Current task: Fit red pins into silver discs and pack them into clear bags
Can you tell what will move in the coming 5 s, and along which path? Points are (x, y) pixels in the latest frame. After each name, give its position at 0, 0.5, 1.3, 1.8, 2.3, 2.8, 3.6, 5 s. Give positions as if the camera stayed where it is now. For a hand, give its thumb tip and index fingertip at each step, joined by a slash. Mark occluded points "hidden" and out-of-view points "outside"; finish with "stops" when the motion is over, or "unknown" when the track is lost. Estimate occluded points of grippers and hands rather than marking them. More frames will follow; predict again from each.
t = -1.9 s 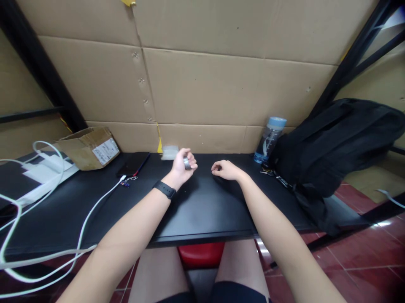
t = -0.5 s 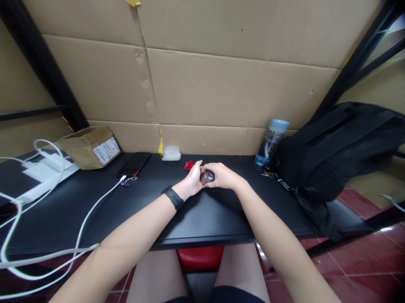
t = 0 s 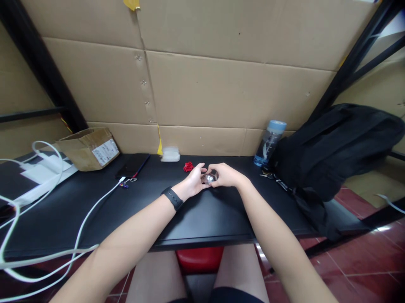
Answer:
stack of silver discs: (211, 178) (215, 175) (221, 168) (224, 165) stops
left hand: (204, 164)/(206, 170) (208, 165)/(210, 169) (192, 156)/(191, 149) (174, 173)/(175, 168) (177, 175)/(173, 166) (178, 175)/(174, 166) (176, 175)/(175, 167) outside
right hand: (213, 185)/(208, 177) (218, 184)/(208, 172) (220, 172)/(218, 163) (223, 171)/(228, 159) (224, 175)/(232, 168) (224, 175)/(231, 168) (224, 174)/(232, 168) outside

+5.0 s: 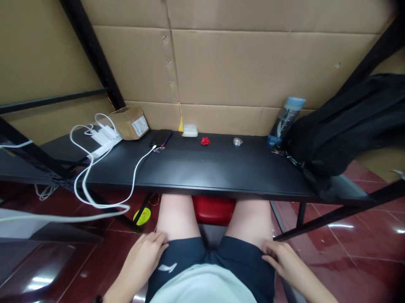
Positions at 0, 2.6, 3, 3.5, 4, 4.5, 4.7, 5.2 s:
silver disc: hidden hidden hidden hidden hidden (234, 135) (227, 136) (221, 134)
left hand: (165, 242)/(165, 246) (171, 223)/(176, 212) (209, 158)/(214, 157) (203, 137)/(201, 136) (204, 139)/(204, 138) (212, 137)/(215, 137) (214, 139)/(215, 138) (218, 135)/(219, 137)

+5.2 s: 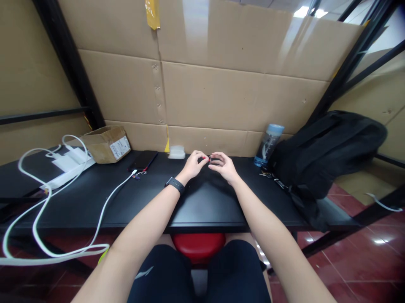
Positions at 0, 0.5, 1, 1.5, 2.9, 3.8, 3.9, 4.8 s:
silver disc: (210, 159) (209, 160) (211, 162) (212, 167) (213, 175) stops
silver disc: hidden hidden hidden hidden hidden (224, 161) (225, 158) (208, 156)
red pin: (208, 159) (207, 159) (211, 161) (214, 166) (213, 171) stops
red pin: hidden hidden hidden hidden (202, 165) (203, 163) (204, 162) (205, 157)
left hand: (207, 159)/(207, 160) (208, 160)/(208, 161) (206, 157)/(207, 157) (203, 161)/(204, 158) (199, 166)/(200, 168) (203, 162)/(203, 163) (203, 161)/(204, 163) (209, 157)/(210, 158)
right hand: (209, 167)/(213, 156) (208, 166)/(212, 158) (212, 161)/(211, 164) (215, 166)/(215, 169) (226, 169)/(229, 164) (225, 163)/(226, 161) (224, 161)/(225, 157) (208, 163)/(211, 154)

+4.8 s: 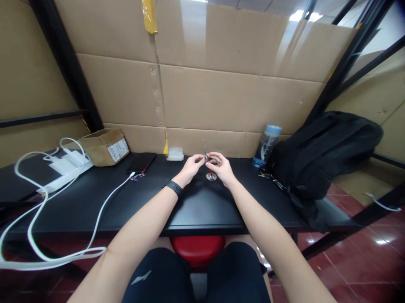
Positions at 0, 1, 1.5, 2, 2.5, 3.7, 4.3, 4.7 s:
silver disc: (211, 177) (211, 177) (211, 175) (210, 166) (209, 167) (211, 167) (220, 158) (227, 156)
silver disc: (206, 157) (206, 165) (204, 168) (208, 166) (208, 167) (210, 167) (218, 158) (226, 156)
red pin: (211, 173) (213, 172) (213, 172) (213, 166) hidden (215, 166) (223, 158) (231, 156)
red pin: (204, 158) (202, 163) (202, 166) (206, 165) (205, 166) (206, 168) (214, 157) (224, 155)
clear plastic bag: hidden hidden hidden hidden hidden hidden (205, 158) (217, 178)
left hand: (208, 158)/(208, 159) (210, 165)/(209, 163) (203, 167)/(204, 167) (206, 166)/(205, 166) (207, 167)/(206, 166) (176, 161)/(176, 154) (197, 156)/(203, 153) (206, 176)/(211, 175)
right hand: (206, 164)/(210, 155) (210, 164)/(210, 165) (210, 176)/(211, 174) (209, 165)/(212, 165) (209, 165)/(209, 161) (208, 169)/(209, 162) (217, 160)/(221, 154) (224, 155)/(229, 151)

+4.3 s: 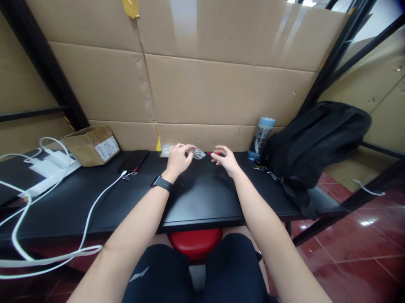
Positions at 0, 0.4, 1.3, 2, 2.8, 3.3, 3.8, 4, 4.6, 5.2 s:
silver disc: (213, 153) (221, 151) (223, 149) (222, 151) (220, 168) (217, 168) (217, 168) (214, 169) hidden hidden
silver disc: (212, 153) (220, 151) (222, 149) (220, 151) (218, 168) (216, 168) (215, 168) (213, 169) hidden hidden
red pin: (217, 152) (224, 150) (226, 149) (225, 151) hidden hidden hidden hidden hidden hidden
red pin: (208, 152) (218, 149) hidden hidden hidden hidden hidden hidden hidden hidden
clear plastic bag: (198, 153) (212, 173) (215, 170) (209, 170) (208, 166) (207, 167) (206, 167) (206, 166) (206, 167) (206, 170)
left hand: (190, 152)/(196, 149) (201, 171)/(205, 171) (212, 180)/(215, 174) (210, 176)/(206, 178) (209, 184)/(215, 177) (209, 185)/(215, 179) (209, 185)/(215, 178) (209, 185)/(215, 178) (209, 185)/(215, 178) (196, 174)/(201, 173)
right hand: (211, 154)/(215, 148) (217, 150)/(223, 146) (219, 150)/(225, 146) (218, 154)/(222, 148) (218, 180)/(218, 171) (215, 178)/(216, 169) (215, 176)/(215, 170) (217, 176)/(215, 171) (210, 168)/(215, 167) (209, 168)/(210, 166)

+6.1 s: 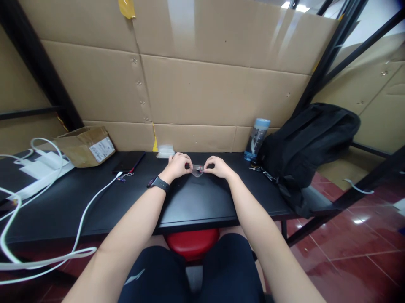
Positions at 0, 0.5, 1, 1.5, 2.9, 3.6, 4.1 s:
clear plastic bag: (197, 170) (201, 170) (201, 165) (204, 167) (201, 154) (210, 150) (210, 150)
left hand: (192, 171)/(192, 170) (196, 172)/(196, 171) (196, 164)/(192, 166) (201, 170)/(203, 162) (173, 154)/(175, 151) (179, 157)/(183, 155) (179, 166)/(181, 164)
right hand: (204, 172)/(205, 170) (207, 171)/(207, 170) (209, 167)/(210, 171) (207, 173)/(203, 168) (208, 157)/(205, 159) (212, 152)/(211, 157) (215, 165)/(213, 159)

